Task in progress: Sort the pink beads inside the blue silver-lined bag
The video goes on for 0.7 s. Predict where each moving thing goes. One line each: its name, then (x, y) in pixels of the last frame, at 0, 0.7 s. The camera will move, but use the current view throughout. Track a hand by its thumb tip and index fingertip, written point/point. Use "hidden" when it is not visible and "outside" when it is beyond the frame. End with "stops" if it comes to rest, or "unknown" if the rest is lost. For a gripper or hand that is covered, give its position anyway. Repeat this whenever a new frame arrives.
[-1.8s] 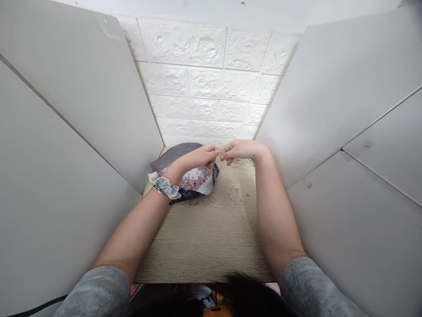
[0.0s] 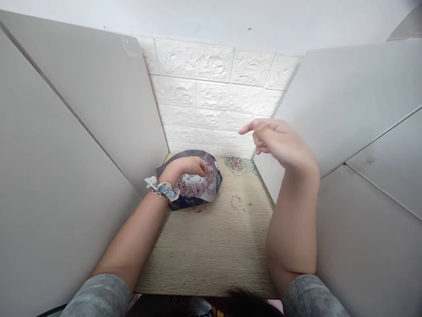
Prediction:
right hand: (254, 124)/(243, 138) (226, 155)/(226, 162)

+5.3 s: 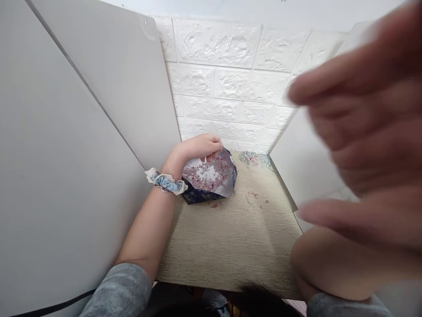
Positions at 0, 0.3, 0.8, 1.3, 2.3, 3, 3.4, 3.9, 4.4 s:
left hand: (222, 151)/(219, 156) (224, 156)/(221, 160) (224, 157)/(223, 161) (229, 156)/(224, 163) (225, 155)/(223, 160) (227, 145)/(224, 152) (227, 145)/(222, 153) (225, 144)/(223, 150) (227, 143)/(224, 150)
right hand: (335, 162)/(310, 112) (232, 166)/(227, 138) (227, 167)/(220, 162) (224, 167)/(219, 169) (219, 170)/(212, 171) (220, 153)/(217, 154) (227, 143)/(226, 145) (228, 144)/(227, 144) (229, 140)/(229, 142)

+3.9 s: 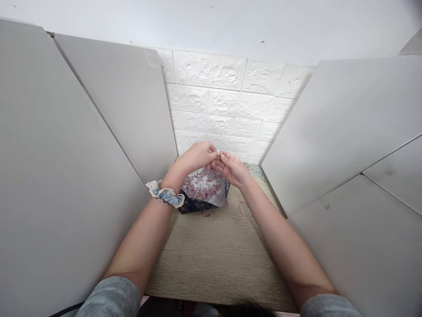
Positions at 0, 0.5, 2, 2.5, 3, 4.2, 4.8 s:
thin clear beading string: (219, 155) (220, 154) hidden hidden hidden (220, 166) (219, 165)
left hand: (218, 156)/(216, 162) (220, 155)/(218, 162) (224, 163)/(221, 165) (223, 164)/(222, 168) (223, 172)/(222, 176) (222, 169)/(217, 175) (220, 170)/(218, 175)

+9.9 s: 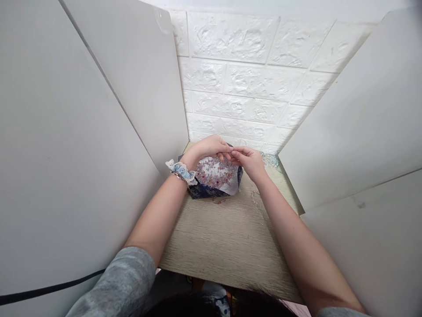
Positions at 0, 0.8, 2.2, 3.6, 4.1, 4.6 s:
left hand: (233, 152)/(232, 158) (236, 147)/(235, 153) (239, 149)/(235, 151) (232, 150)/(224, 153) stops
right hand: (232, 152)/(229, 150) (238, 145)/(235, 150) (222, 168)/(219, 172) (234, 147)/(232, 146) stops

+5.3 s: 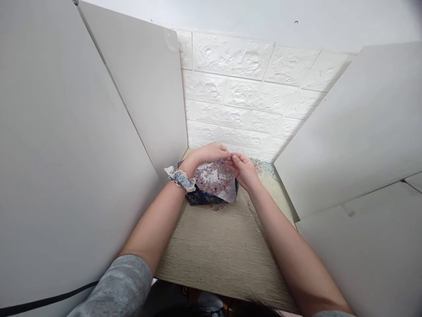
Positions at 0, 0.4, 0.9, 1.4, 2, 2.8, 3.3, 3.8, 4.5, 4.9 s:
left hand: (231, 158)/(223, 161) (231, 159)/(223, 161) (232, 158)/(222, 161) (233, 155)/(225, 159) (237, 149)/(233, 160) (234, 156)/(228, 159) (232, 162)/(227, 165) (231, 162)/(227, 166) (231, 163)/(226, 166) (229, 160)/(226, 164)
right hand: (233, 156)/(231, 155) (232, 157)/(230, 155) (230, 158)/(229, 159) (235, 157)/(232, 160) (235, 154)/(232, 158) (218, 182)/(215, 183) (217, 181)/(214, 184) (219, 181)/(217, 183) (217, 182)/(215, 184) (224, 165)/(221, 168)

